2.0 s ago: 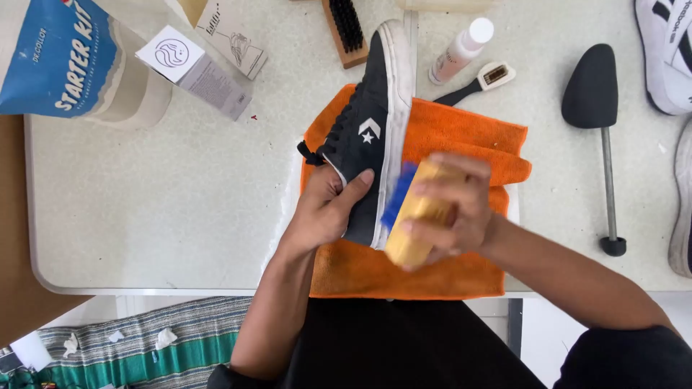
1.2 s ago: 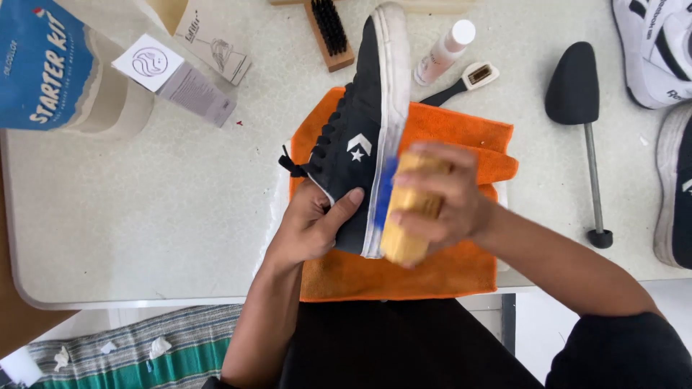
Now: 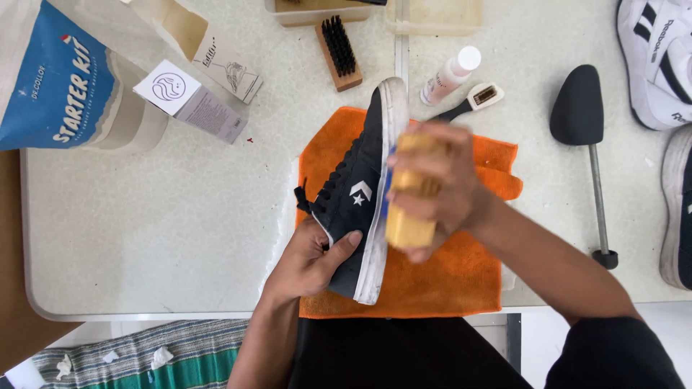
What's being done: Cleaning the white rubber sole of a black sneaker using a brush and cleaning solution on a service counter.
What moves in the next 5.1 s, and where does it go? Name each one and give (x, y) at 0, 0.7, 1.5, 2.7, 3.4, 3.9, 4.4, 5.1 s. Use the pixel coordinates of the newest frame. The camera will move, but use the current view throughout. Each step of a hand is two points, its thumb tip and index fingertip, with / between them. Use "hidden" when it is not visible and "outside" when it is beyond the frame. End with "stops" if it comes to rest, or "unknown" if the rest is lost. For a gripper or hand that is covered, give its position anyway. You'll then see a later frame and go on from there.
black sneaker with white sole: (361, 191) (358, 207) (380, 206) (369, 236) (367, 220) (362, 211) (367, 217) (367, 206)
wooden brush with blue bristles: (413, 191) (414, 174) (430, 169) (438, 189) (431, 145) (408, 174) (431, 148) (431, 132)
left hand: (350, 234)/(357, 253) (360, 261)/(364, 243) (384, 238)/(398, 210) (346, 236)/(383, 211) (347, 247)/(383, 214) (344, 263)/(380, 218) (333, 264)/(374, 213) (342, 248)/(372, 205)
right hand: (386, 214)/(383, 208) (393, 212)/(402, 171) (405, 200)/(413, 158) (434, 240)/(420, 182) (422, 188)/(419, 135) (377, 202)/(372, 195) (418, 230)/(393, 188) (409, 207)/(390, 182)

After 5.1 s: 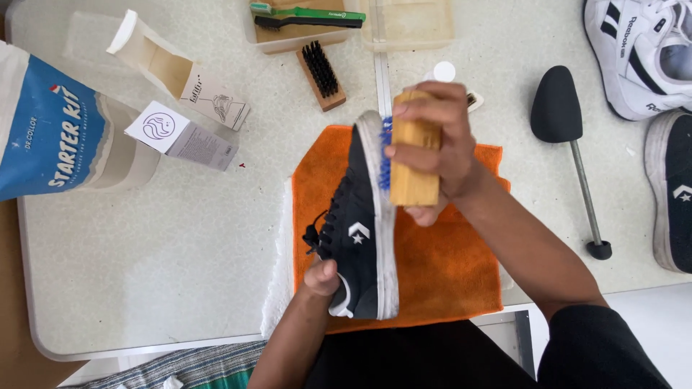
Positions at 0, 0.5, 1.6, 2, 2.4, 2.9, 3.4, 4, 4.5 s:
black sneaker with white sole: (360, 223) (358, 226) (365, 240) (354, 234) (348, 234) (358, 243) (351, 236) (347, 220) (350, 198)
wooden brush with blue bristles: (412, 151) (404, 193) (411, 165) (400, 184) (403, 221) (417, 184) (398, 233) (523, 128) (437, 2)
left hand: (339, 266)/(365, 222) (347, 274)/(365, 215) (359, 290)/(373, 229) (358, 289)/(376, 234) (350, 294)/(367, 245) (347, 293)/(366, 241) (334, 282)/(362, 215) (318, 251)/(346, 198) (326, 226)/(347, 181)
right hand: (398, 225)/(378, 201) (418, 250)/(378, 201) (411, 224)/(381, 171) (385, 244)/(370, 196) (404, 280)/(380, 235) (384, 204)/(385, 197) (393, 282)/(373, 252) (593, 180)/(544, 105) (417, 8)/outside

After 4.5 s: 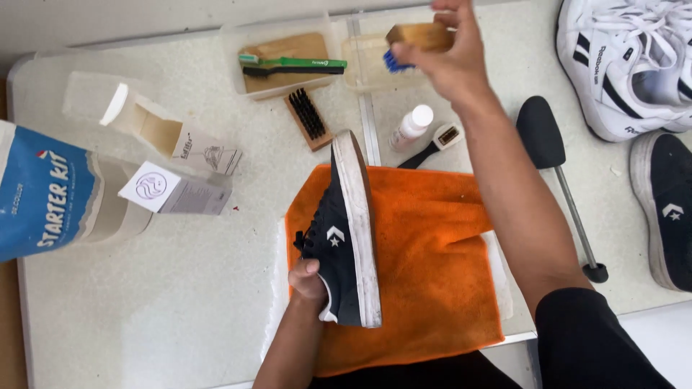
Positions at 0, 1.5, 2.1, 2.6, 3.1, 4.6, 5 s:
black sneaker with white sole: (342, 232) (306, 245) (341, 276) (345, 283) (346, 283) (339, 267) (339, 262)
wooden brush with blue bristles: (416, 42) (394, 188) (392, 286) (394, 280) (390, 276) (402, 220) (435, 189)
left hand: (318, 263)/(338, 215) (304, 280)/(324, 231) (300, 292)/(334, 247) (298, 298)/(337, 262) (309, 307)/(345, 240) (306, 287)/(336, 238) (298, 287)/(330, 240)
right hand: (397, 49)/(432, 7) (375, 223)/(403, 168) (378, 327)/(363, 302) (388, 319)/(367, 299) (400, 354)/(360, 285) (414, 281)/(398, 210) (493, 202)/(438, 159)

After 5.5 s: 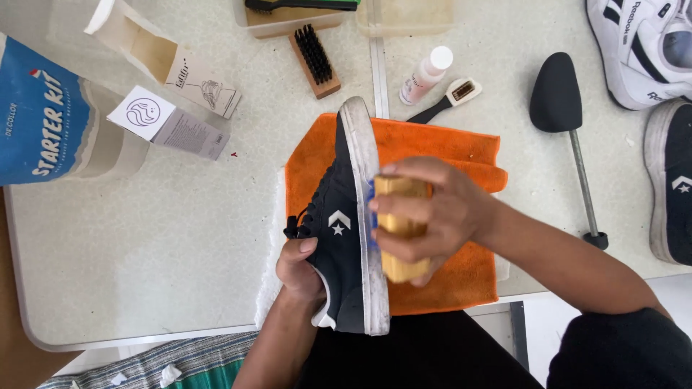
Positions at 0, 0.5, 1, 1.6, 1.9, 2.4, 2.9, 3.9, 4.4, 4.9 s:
black sneaker with white sole: (345, 219) (346, 220) (343, 219) (343, 223) (337, 231) (338, 220) (334, 203) (336, 158) (335, 159) (341, 157)
wooden brush with blue bristles: (400, 228) (395, 243) (404, 232) (395, 262) (395, 269) (402, 240) (394, 264) (370, 176) (379, 173) (372, 159)
left hand: (314, 246)/(366, 177) (318, 245)/(356, 187) (311, 246)/(358, 175) (300, 222)/(331, 204) (294, 230)/(323, 219) (294, 225)/(328, 211) (294, 212)/(321, 192) (307, 152)/(338, 119) (325, 162)/(342, 122) (325, 168)/(342, 149)
right hand: (395, 267)/(381, 233) (388, 295)/(372, 258) (412, 301)/(387, 242) (398, 309)/(375, 278) (383, 295)/(375, 293) (386, 290)/(375, 253) (380, 316)/(363, 279) (358, 221)/(348, 170) (361, 218)/(370, 127) (349, 211)/(371, 110)

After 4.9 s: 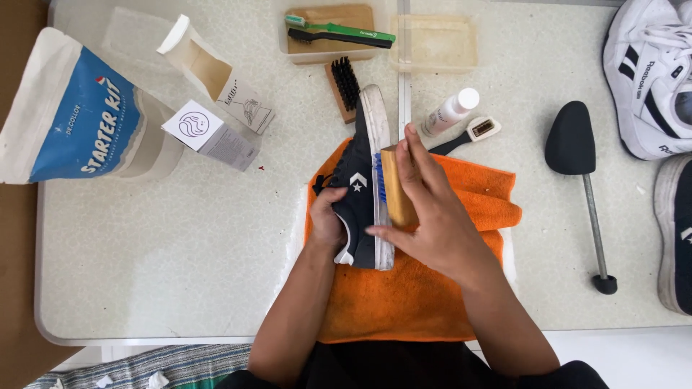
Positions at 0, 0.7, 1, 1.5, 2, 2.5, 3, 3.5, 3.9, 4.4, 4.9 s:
black sneaker with white sole: (360, 182) (361, 193) (362, 193) (370, 192) stops
wooden brush with blue bristles: (396, 187) (400, 161) (406, 178) (410, 160) (412, 163) (404, 215) (411, 234) (409, 251) (409, 223) (405, 228) (409, 207)
left hand: (344, 190)/(361, 174) (341, 198)/(360, 174) (344, 200)/(362, 158) (360, 231)/(378, 188) (355, 219)/(374, 180) (335, 217)/(354, 193) (360, 206)/(382, 181) (363, 206)/(386, 188) (367, 209)/(384, 191) (369, 211)/(386, 188) (375, 216)/(387, 188)
right hand: (367, 234)/(401, 144) (379, 213)/(383, 134) (389, 222)/(382, 151) (398, 204)/(407, 121) (401, 209)/(417, 137) (401, 261)/(405, 183) (415, 280)/(408, 198) (411, 298)/(402, 225) (407, 273)/(406, 197) (404, 278)/(399, 210) (405, 252)/(402, 185)

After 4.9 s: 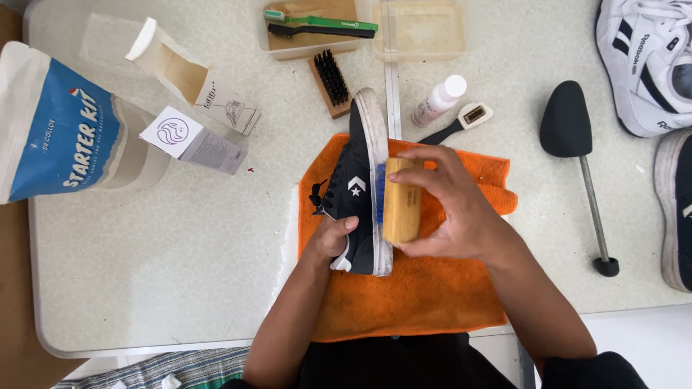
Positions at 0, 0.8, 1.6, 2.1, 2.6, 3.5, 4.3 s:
wooden brush with blue bristles: (399, 200) (399, 224) (401, 247) (400, 239) (397, 216) (395, 210) (389, 238)
left hand: (367, 210)/(378, 181) (370, 212)/(381, 181) (368, 214)/(378, 184) (369, 214)/(381, 183) (372, 210)/(385, 186) (354, 217)/(382, 179) (348, 217)/(379, 181)
right hand: (398, 245)/(390, 178) (409, 271)/(383, 181) (414, 289)/(379, 208) (412, 284)/(381, 197) (406, 259)/(378, 174) (398, 264)/(377, 199) (387, 293)/(393, 228)

